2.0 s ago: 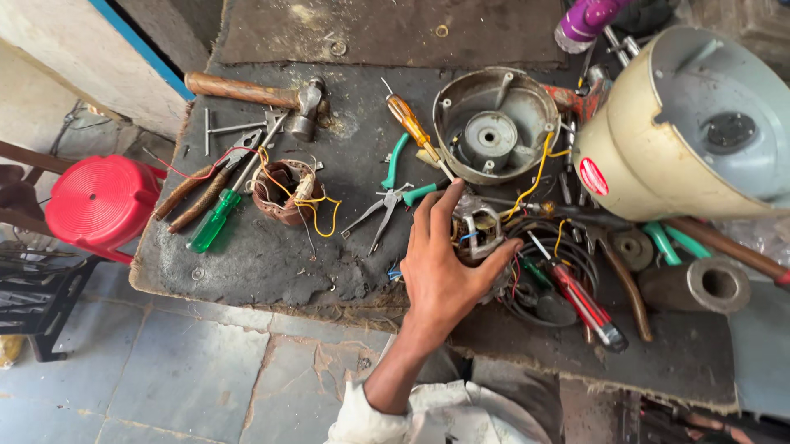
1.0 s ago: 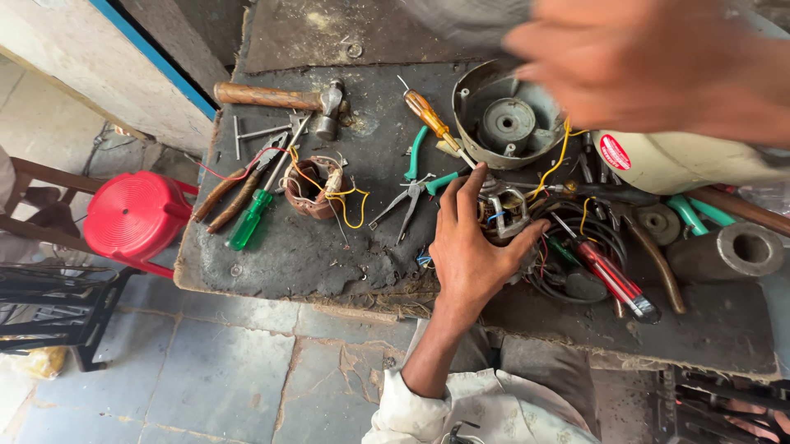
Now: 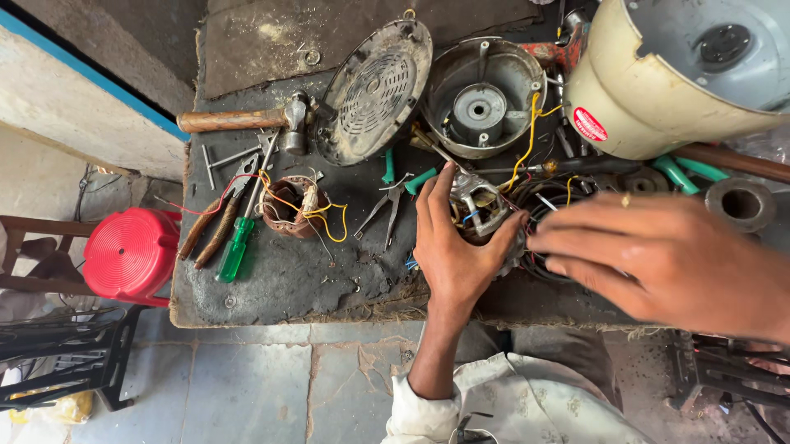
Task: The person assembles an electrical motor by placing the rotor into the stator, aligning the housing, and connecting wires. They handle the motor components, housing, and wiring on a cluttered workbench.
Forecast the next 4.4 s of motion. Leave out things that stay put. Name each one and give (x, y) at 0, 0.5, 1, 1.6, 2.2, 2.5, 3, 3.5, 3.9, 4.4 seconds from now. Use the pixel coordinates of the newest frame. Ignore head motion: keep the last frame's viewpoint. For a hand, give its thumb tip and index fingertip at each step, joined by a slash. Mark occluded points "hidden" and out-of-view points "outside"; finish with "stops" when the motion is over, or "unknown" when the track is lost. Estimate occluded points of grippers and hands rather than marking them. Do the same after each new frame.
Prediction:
electric motor with wires: (479, 212) (483, 219) (471, 229) (424, 218) (227, 220) (234, 220) (254, 197) (279, 190) (316, 115) (359, 99)
large cream housing with red sticker: (679, 76) (679, 76) (710, 83) (697, 81) (474, 184) (444, 210) (450, 256) (448, 190) (462, 205) (462, 207)
left hand: (520, 216)/(445, 164) (476, 212)/(441, 175) (506, 233)/(420, 183) (447, 219)/(360, 182) (251, 219)/(106, 222) (257, 215)/(110, 224) (288, 201)/(123, 202) (333, 199)/(168, 182) (381, 136)/(229, 90) (388, 121)/(329, 45)
right hand: (561, 266)/(537, 233) (497, 279)/(508, 214) (683, 120)/(740, 64) outside/(786, 131) (622, 207)/(602, 206) (550, 220)/(520, 214) (556, 268)/(527, 265) (537, 207)/(513, 198) (542, 248)/(552, 209) (667, 248)/(665, 221)

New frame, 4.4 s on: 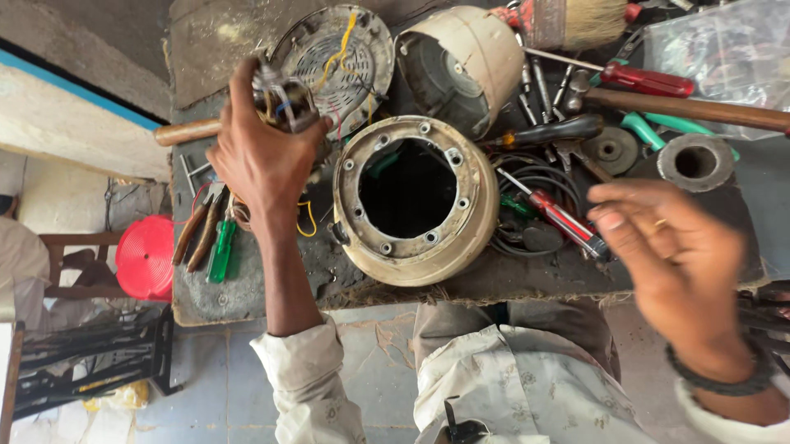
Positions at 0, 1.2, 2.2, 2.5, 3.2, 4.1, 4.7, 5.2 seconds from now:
electric motor with wires: (286, 107) (296, 118) (277, 121) (280, 123) (295, 135) stops
small cream cup-shaped housing: (459, 72) (508, 32) (540, 64) stops
dark gray ring gasket: hidden (433, 42) (407, 47) (389, 36) (399, 193) (404, 190) (411, 189) (414, 189)
left hand: (326, 123)/(246, 58) (325, 137)/(265, 90) (323, 140)/(261, 98) (320, 141)/(260, 100) (348, 217)/(343, 198) (381, 206)/(368, 175) (377, 169)/(358, 135) (385, 160)/(376, 146)
right hand: (606, 218)/(603, 190) (543, 97)/outside (433, 56)/(440, 46) (458, 23)/(458, 25) (423, 142)/(415, 124) (431, 156)/(416, 133) (440, 173)/(453, 129) (444, 163)/(462, 135)

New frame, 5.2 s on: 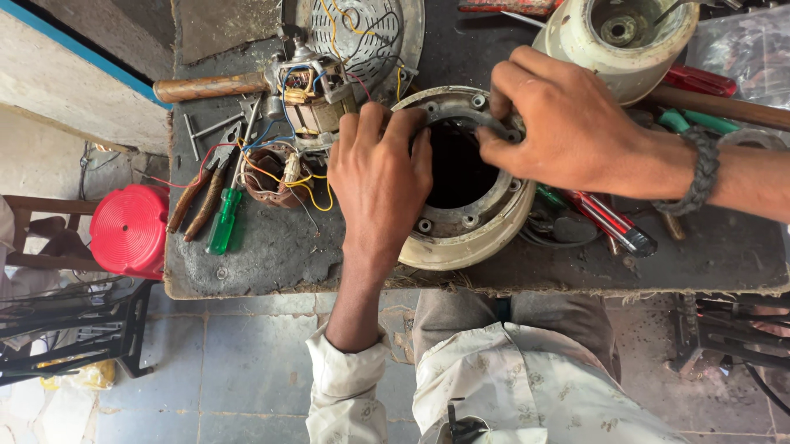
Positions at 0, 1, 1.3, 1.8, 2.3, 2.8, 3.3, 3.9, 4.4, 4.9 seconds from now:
left hand: (422, 131)/(414, 115) (417, 158)/(417, 138) (445, 219)/(450, 192) (471, 212)/(468, 193) (470, 213)/(467, 190) (470, 217)/(467, 195) (470, 217)/(467, 195) (476, 214)/(473, 194) (474, 219)/(474, 199) (439, 126)/(445, 90)
right hand: (483, 141)/(508, 112) (492, 150)/(484, 123) (532, 211)/(498, 194) (499, 200)/(477, 178) (500, 203)/(482, 177) (508, 202)/(548, 130) (506, 205)/(524, 153) (508, 204)/(531, 148) (507, 202)/(514, 164) (510, 201)/(516, 164)

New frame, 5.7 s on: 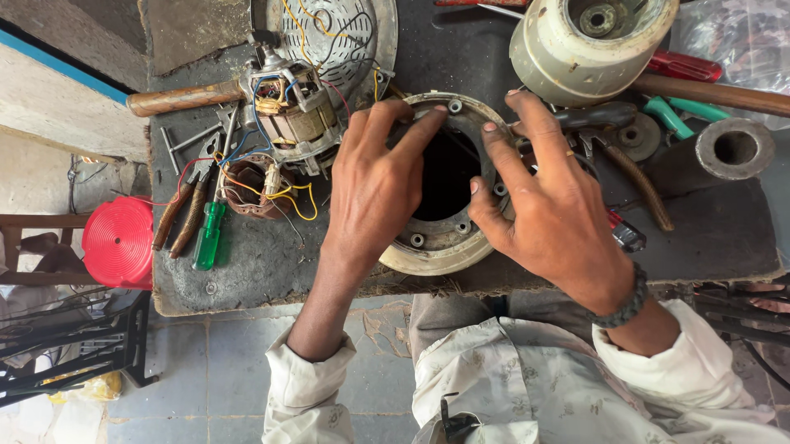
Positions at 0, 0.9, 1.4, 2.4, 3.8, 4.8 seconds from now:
electric motor with wires: (294, 112) (294, 112) (289, 108) (329, 75) (494, 89) outside
dark gray ring gasket: (434, 173) (425, 187) stops
left hand: (412, 149)/(434, 107) (361, 167)/(357, 146) (332, 135)/(228, 75) (225, 48)/outside (392, 87)/(353, 47) (444, 132)/(437, 141)
right hand: (478, 185)/(490, 133) (470, 204)/(470, 150) (455, 252)/(449, 215) (358, 211)/outside (551, 194)/(572, 51) outside

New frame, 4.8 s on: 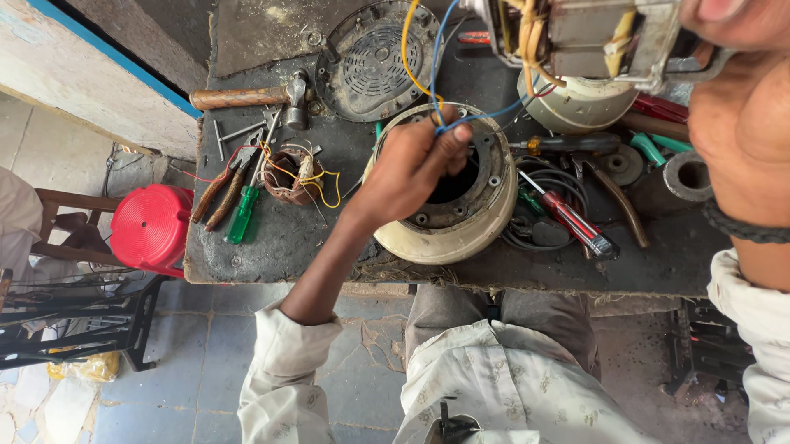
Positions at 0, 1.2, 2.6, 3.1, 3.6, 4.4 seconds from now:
electric motor with wires: (590, 37) (512, 84) (484, 114) (517, 97) (523, 99) (516, 90)
left hand: (465, 128)/(457, 139) (442, 176)/(441, 123) (399, 177)/(409, 138) (419, 178)/(443, 159) (417, 178)/(436, 142) (438, 200)/(418, 189)
right hand: (733, 36)/(705, 36) (539, 129)/(562, 50) (504, 167)/(496, 59) (569, 114)/(559, 41) (570, 119)/(562, 45) (530, 119)/(536, 43)

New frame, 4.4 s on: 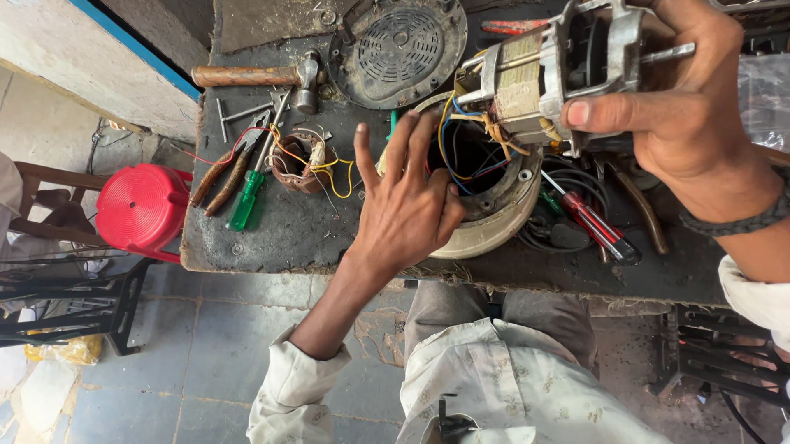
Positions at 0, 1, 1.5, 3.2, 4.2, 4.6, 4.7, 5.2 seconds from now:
electric motor with wires: (555, 80) (495, 121) (465, 118) (459, 108) (450, 109) (447, 109) (447, 106) (462, 110)
left hand: (452, 194)/(430, 181) (417, 181)/(405, 157) (405, 177)/(405, 158) (403, 147)/(415, 112) (401, 145)/(395, 117) (399, 147)/(358, 84) (435, 153)/(377, 75) (505, 139)/(417, 65)
right hand: (568, 113)/(582, 30) (500, 178)/(495, 70) (472, 169)/(446, 71) (451, 154)/(468, 77) unknown

